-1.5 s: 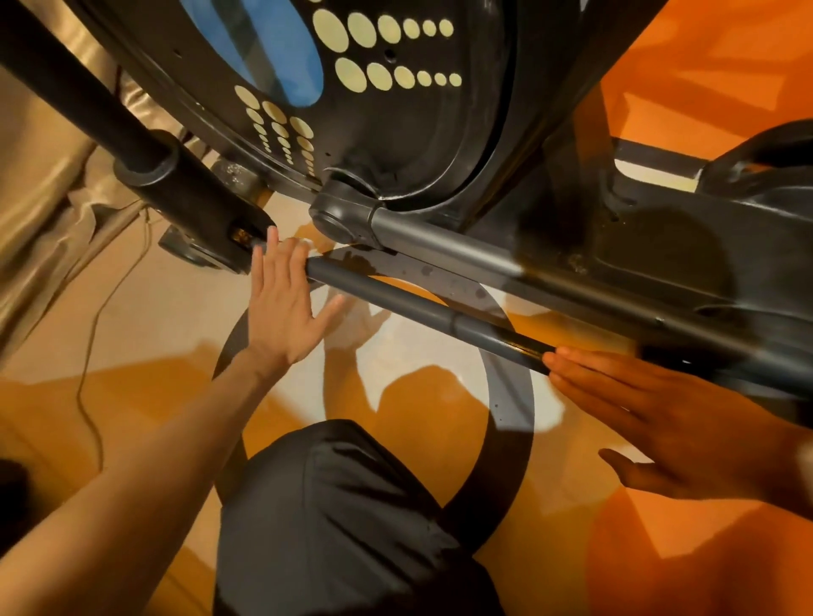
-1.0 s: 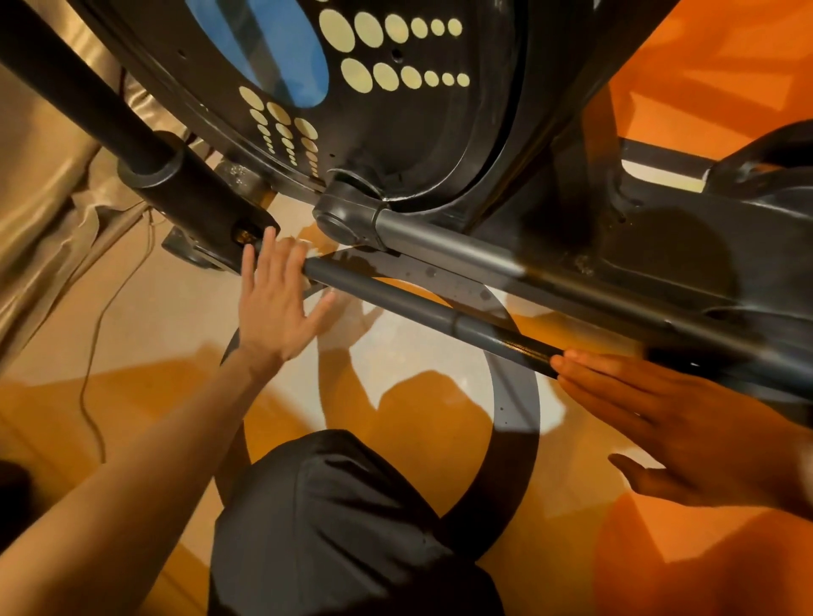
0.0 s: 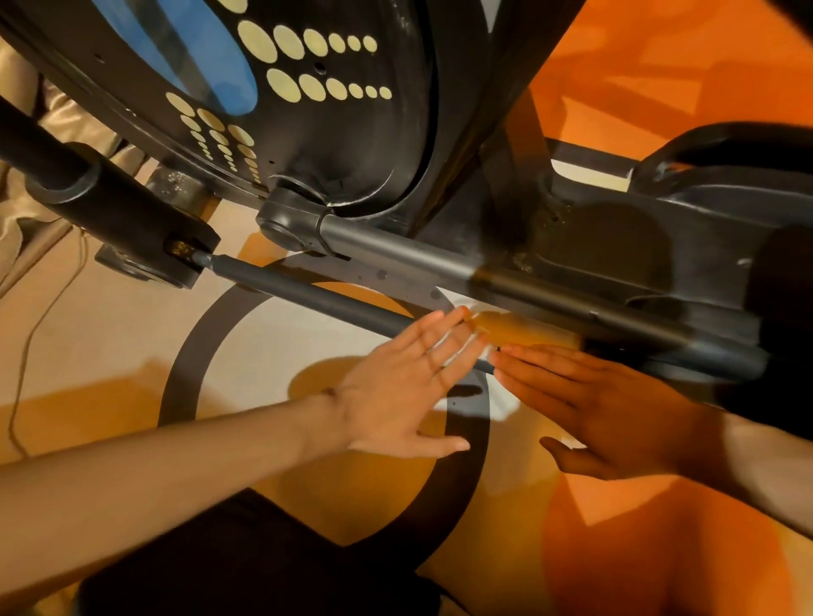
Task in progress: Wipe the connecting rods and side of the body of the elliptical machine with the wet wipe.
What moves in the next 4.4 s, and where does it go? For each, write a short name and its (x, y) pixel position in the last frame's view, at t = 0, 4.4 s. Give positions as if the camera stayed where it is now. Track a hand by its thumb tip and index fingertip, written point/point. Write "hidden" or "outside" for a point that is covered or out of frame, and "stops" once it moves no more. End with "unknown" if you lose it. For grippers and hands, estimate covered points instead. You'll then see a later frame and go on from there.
left hand: (473, 434)/(479, 328) (474, 349)/(501, 295)
right hand: (536, 431)/(501, 361) (617, 348)/(578, 296)

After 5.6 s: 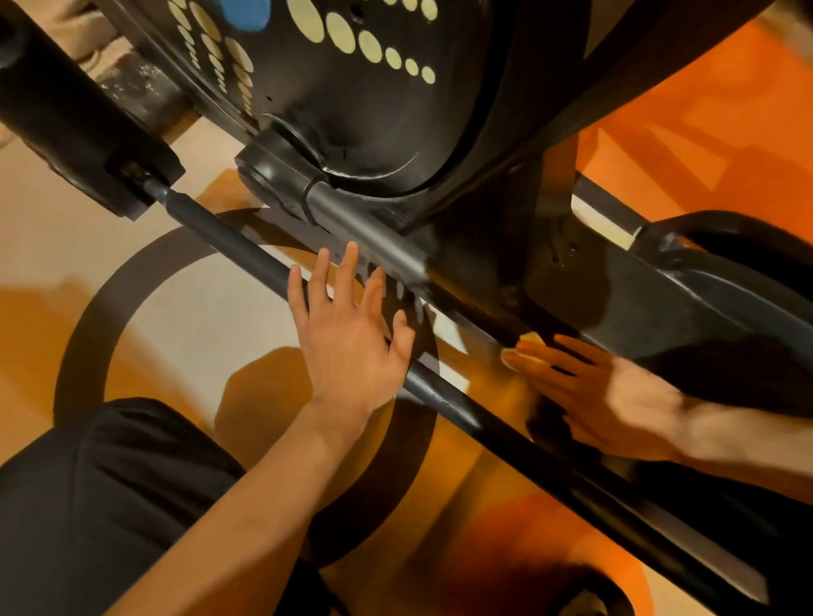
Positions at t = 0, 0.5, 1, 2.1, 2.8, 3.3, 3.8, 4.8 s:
white wet wipe: (527, 344) (452, 286) (456, 312) (528, 356) (475, 316) (323, 215) (349, 236) (357, 247)
left hand: (397, 300)/(375, 270) (395, 300)/(376, 282) (390, 303)/(362, 272) (402, 308)/(335, 272) (398, 317)/(322, 266) (394, 319)/(314, 260) (386, 306)/(309, 269) (396, 321)/(306, 267)
right hand: (566, 414)/(522, 368) (467, 357)/(439, 303) (485, 374)/(468, 333) (556, 418)/(528, 358) (485, 366)/(472, 316) (332, 257)/(325, 203) (363, 273)/(355, 223) (374, 288)/(360, 251)

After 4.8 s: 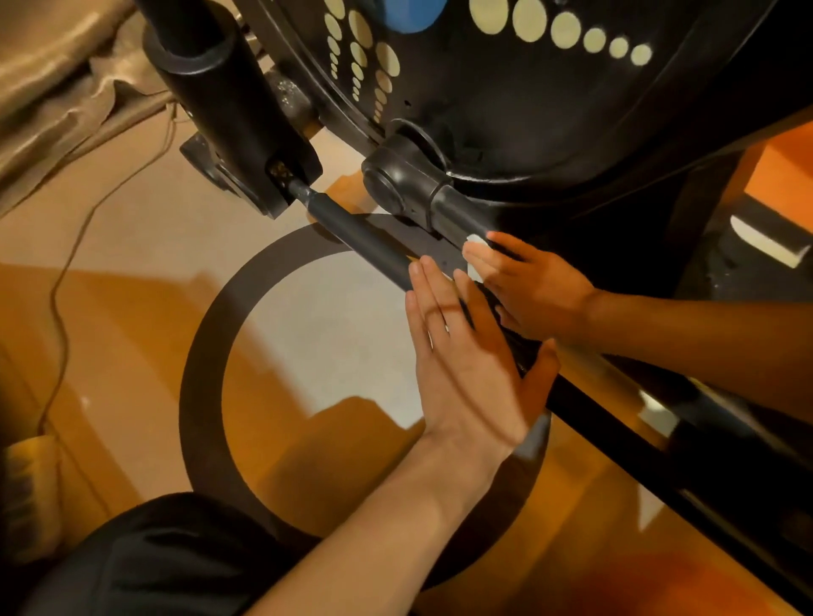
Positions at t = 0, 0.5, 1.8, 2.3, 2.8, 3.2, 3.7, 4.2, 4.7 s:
white wet wipe: (475, 255) (504, 261) (405, 176) (388, 179) (437, 212) (413, 192) (413, 202) (568, 289) (728, 313)
right hand: (490, 299)/(477, 259) (509, 315)/(505, 268) (408, 202)/(409, 149) (398, 207)/(389, 157) (444, 244)/(444, 205) (423, 220)/(412, 171) (433, 233)/(407, 200) (576, 316)/(565, 270) (707, 323)/(737, 291)

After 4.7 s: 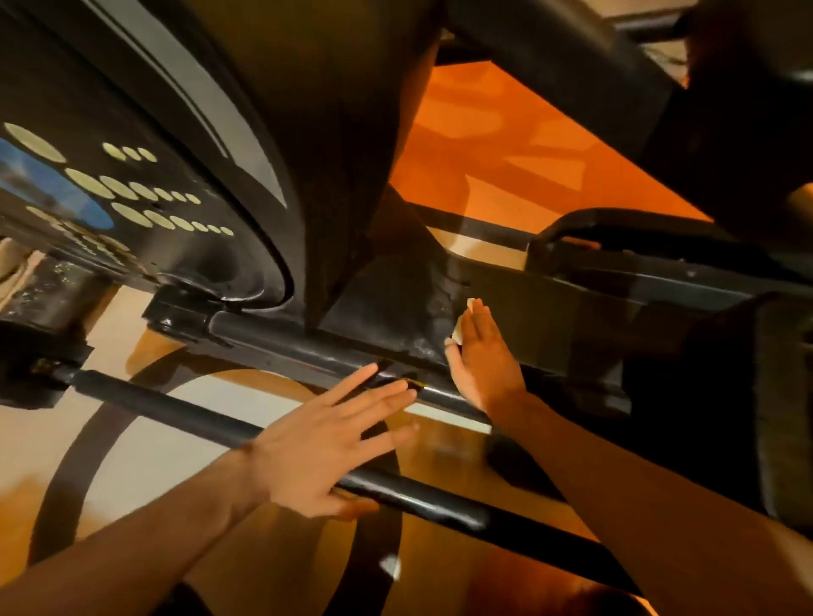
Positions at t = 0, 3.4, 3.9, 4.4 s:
white wet wipe: (462, 326) hidden hidden (360, 300)
left hand: (387, 491)/(418, 414) (387, 488)/(395, 412) stops

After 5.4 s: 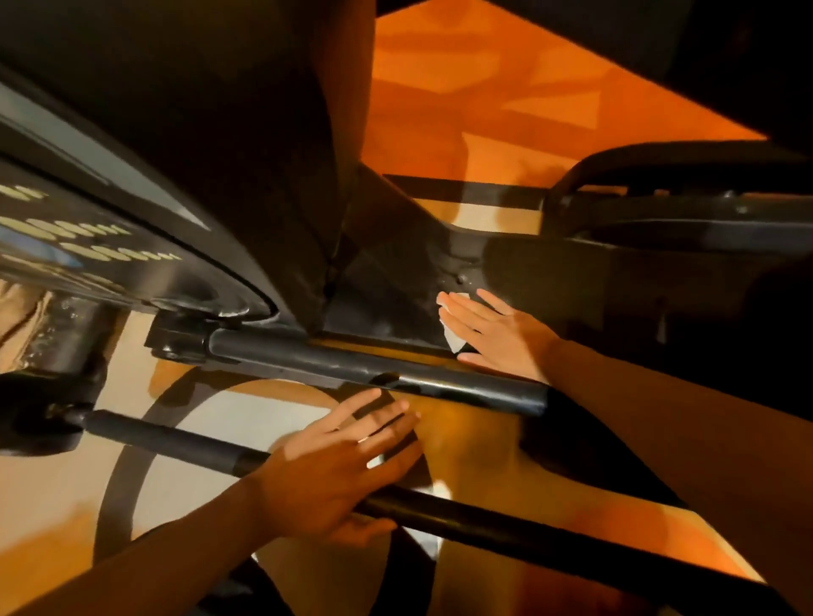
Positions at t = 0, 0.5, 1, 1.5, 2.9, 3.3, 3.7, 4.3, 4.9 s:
white wet wipe: (453, 324) (561, 320) (529, 307) (484, 336) (395, 258) (517, 272) (467, 243) (374, 187) (341, 233)
left hand: (398, 509)/(418, 434) (401, 504)/(417, 447) (371, 513)/(433, 478) (384, 505)/(432, 464) (390, 517)/(436, 491) (372, 511)/(438, 486) (385, 501)/(436, 482) (390, 498)/(437, 481) (393, 490)/(437, 476)
right hand: (458, 348)/(447, 304) (533, 319)/(595, 300) (491, 320)/(533, 289) (479, 363)/(488, 324) (405, 277)/(417, 236) (505, 259)/(553, 251) (415, 232)/(428, 209) (396, 184)/(405, 171) (345, 247)/(359, 187)

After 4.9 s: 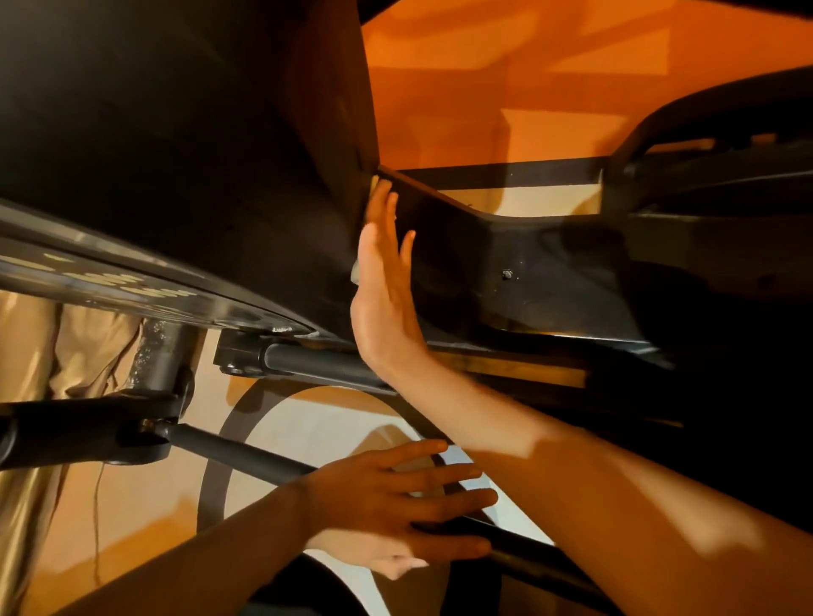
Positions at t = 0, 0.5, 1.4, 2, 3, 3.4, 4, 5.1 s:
white wet wipe: (362, 248) (407, 165) (535, 207) (610, 232) (747, 274) (745, 303) (599, 232) hidden
left hand: (441, 508)/(484, 499) (424, 525)/(485, 502) (432, 539)/(485, 513) (436, 538)/(489, 510) (436, 546)/(486, 516) (433, 544)/(484, 509) (433, 536)/(482, 502) (437, 535)/(488, 506)
right hand: (368, 261)/(374, 197) (415, 191)/(418, 158) (478, 215)/(481, 201) (570, 249)/(615, 224) (659, 275)/(772, 270) (629, 288)/(740, 304) (560, 241)/(615, 230) (434, 250)/(447, 250)

